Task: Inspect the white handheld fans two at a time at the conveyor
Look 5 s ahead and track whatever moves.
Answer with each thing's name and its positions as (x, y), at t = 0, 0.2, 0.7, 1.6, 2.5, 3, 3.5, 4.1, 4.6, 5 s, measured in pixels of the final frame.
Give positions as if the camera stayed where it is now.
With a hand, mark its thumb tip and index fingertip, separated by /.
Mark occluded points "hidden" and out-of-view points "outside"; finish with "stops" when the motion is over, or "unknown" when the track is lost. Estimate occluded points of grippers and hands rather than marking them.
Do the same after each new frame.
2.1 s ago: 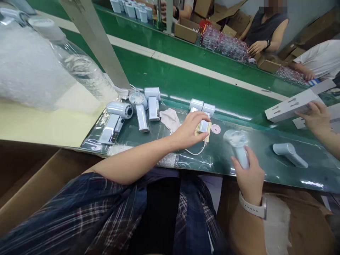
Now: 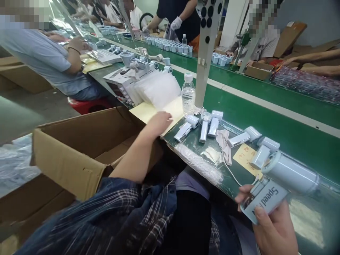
pale blue-white handheld fan: (277, 186) (272, 185) (277, 192) (252, 183) (251, 187) (244, 188) (227, 177) (249, 197) (26, 160) hidden
bubble wrap bag: hidden hidden hidden hidden (171, 99) (206, 149) (208, 149) (236, 193) (30, 150) hidden
white charging cable: (232, 174) (232, 174) (232, 174) (232, 174) (232, 174) (232, 174) (232, 174) (232, 174) (232, 174) (235, 185)
left hand: (172, 120)/(172, 120) (159, 115)/(161, 114) (161, 114)/(162, 112) (245, 197)/(240, 197) (173, 110)/(171, 114) (221, 171)/(218, 171) (223, 156)/(229, 153) (248, 183)/(265, 161) outside (195, 133)/(198, 124)
right hand: (256, 202)/(258, 187) (255, 203)/(255, 189) (264, 205)/(261, 194) (238, 199)/(241, 182) (248, 194)/(239, 191) (240, 197)/(237, 190) (224, 190)/(228, 180) (238, 218)/(239, 213) unknown

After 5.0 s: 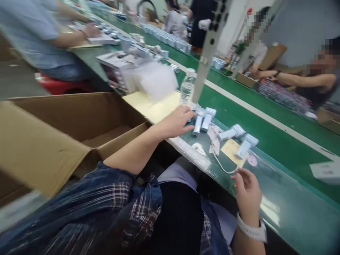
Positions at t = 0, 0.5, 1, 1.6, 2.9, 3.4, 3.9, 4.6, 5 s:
pale blue-white handheld fan: (232, 132) (242, 130) (245, 141) (267, 128) (249, 131) (245, 128) (250, 133) (254, 137) (254, 138)
pale blue-white handheld fan: (246, 146) (246, 146) (244, 154) (258, 121) (238, 126) (233, 121) (237, 127) (243, 134) (243, 136)
white charging cable: (223, 169) (220, 172) (223, 170) (223, 170) (212, 164) (215, 166) (214, 166) hidden hidden
left hand: (192, 125)/(195, 117) (245, 155)/(237, 141) (228, 152)/(235, 145) (256, 137)/(256, 133) (229, 118)/(243, 142) (224, 110)/(243, 134) (229, 117)/(252, 141) (237, 130)/(246, 148) unknown
right hand: (237, 173)/(238, 170) (237, 170)/(237, 171) (242, 171)/(244, 173) (244, 169)/(239, 167) (229, 154)/(221, 160) (228, 158)/(222, 164) (234, 158)/(226, 165) (246, 149)/(246, 143) (248, 147)/(243, 147)

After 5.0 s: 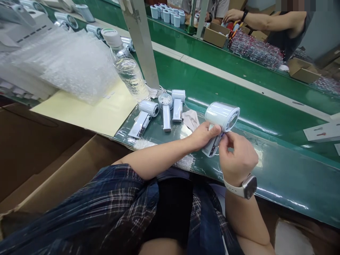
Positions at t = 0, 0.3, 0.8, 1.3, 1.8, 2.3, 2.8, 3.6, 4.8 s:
pale blue-white handheld fan: (232, 122) (233, 124) (230, 126) (229, 130) (228, 130) (252, 149) (259, 158) (251, 160) (251, 162)
pale blue-white handheld fan: (218, 126) (219, 128) (217, 126) (216, 127) (216, 126) (237, 159) (229, 127) stops
right hand: (228, 134)/(223, 135) (223, 146)/(216, 151) (242, 156)/(241, 153) (334, 216)/(310, 224) (299, 221)/(290, 221) (226, 171)/(228, 154) (242, 164)/(245, 155) (238, 169)/(240, 160) (246, 167)/(239, 161)

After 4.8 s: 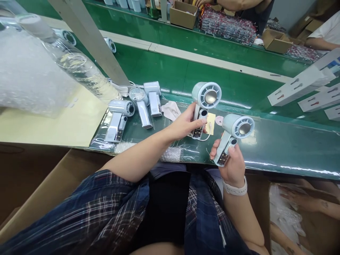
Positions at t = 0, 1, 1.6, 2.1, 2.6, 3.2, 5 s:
pale blue-white handheld fan: (233, 137) (236, 137) (231, 138) (233, 138) (237, 142) (240, 140) (272, 149)
pale blue-white handheld fan: (203, 107) (204, 110) (212, 121) (206, 123) (213, 123) (218, 125) (182, 134)
left hand: (210, 121)/(204, 112) (210, 125)/(201, 111) (211, 121)/(211, 117) (211, 122)/(210, 123) (211, 128)/(215, 117) (213, 132)/(211, 118) (180, 129)/(179, 94)
right hand: (228, 144)/(223, 140) (219, 139)/(221, 141) (238, 140)/(219, 132) (238, 140)/(225, 135) (241, 140)/(227, 146) (248, 142)/(243, 131) (265, 165)/(263, 139)

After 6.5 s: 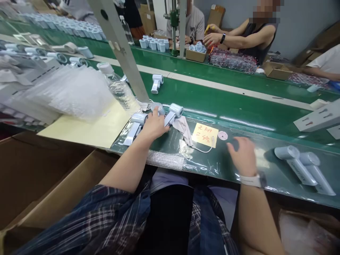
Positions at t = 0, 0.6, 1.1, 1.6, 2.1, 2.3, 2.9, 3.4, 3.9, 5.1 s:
pale blue-white handheld fan: (157, 110) (166, 113) (202, 100) (204, 114) (202, 112) (198, 111) (203, 114) (198, 110) (227, 131) (234, 140)
pale blue-white handheld fan: (173, 115) (180, 123) (189, 82) (181, 107) (178, 109) (172, 107) (175, 111) (180, 108) (204, 125) (206, 121)
white charging cable: (201, 150) (200, 152) (204, 151) (185, 154) (183, 160) (187, 161) (187, 162) (200, 154) stops
left hand: (168, 126)/(163, 119) (174, 129)/(169, 122) (184, 104)/(193, 102) (173, 106)/(195, 121) (174, 109)/(196, 122) (168, 102)/(193, 117) (171, 111)/(194, 125) (180, 105)/(198, 111) (208, 132)/(214, 132) (209, 139)/(208, 129)
right hand: (229, 142)/(232, 139) (213, 142)/(215, 144) (217, 139)/(215, 136) (192, 147)/(190, 151) (193, 143)/(190, 152) (194, 143)/(192, 152) (201, 142)/(199, 155) (211, 142)/(209, 141) (214, 145)/(219, 137) (223, 151)/(224, 144)

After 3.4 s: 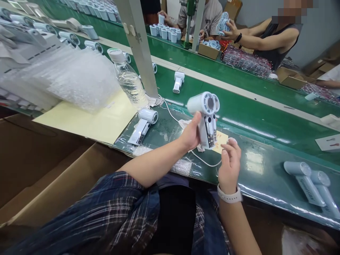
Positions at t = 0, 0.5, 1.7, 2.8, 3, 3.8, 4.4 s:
pale blue-white handheld fan: (214, 115) (243, 143) (250, 154) (249, 158) stops
pale blue-white handheld fan: (204, 117) (227, 139) (224, 133) (221, 131) (221, 131) (222, 130) (226, 136)
left hand: (198, 110)/(213, 116) (227, 144)/(228, 142) (225, 152)/(223, 138) (225, 146)/(222, 134) (225, 147)/(222, 134) (227, 150)/(219, 135) (222, 151)/(219, 139)
right hand: (224, 151)/(221, 150) (227, 155)/(230, 146) (238, 164)/(238, 156) (239, 162)/(238, 157) (240, 162)/(238, 157) (242, 166)/(237, 160) (243, 165)/(242, 159)

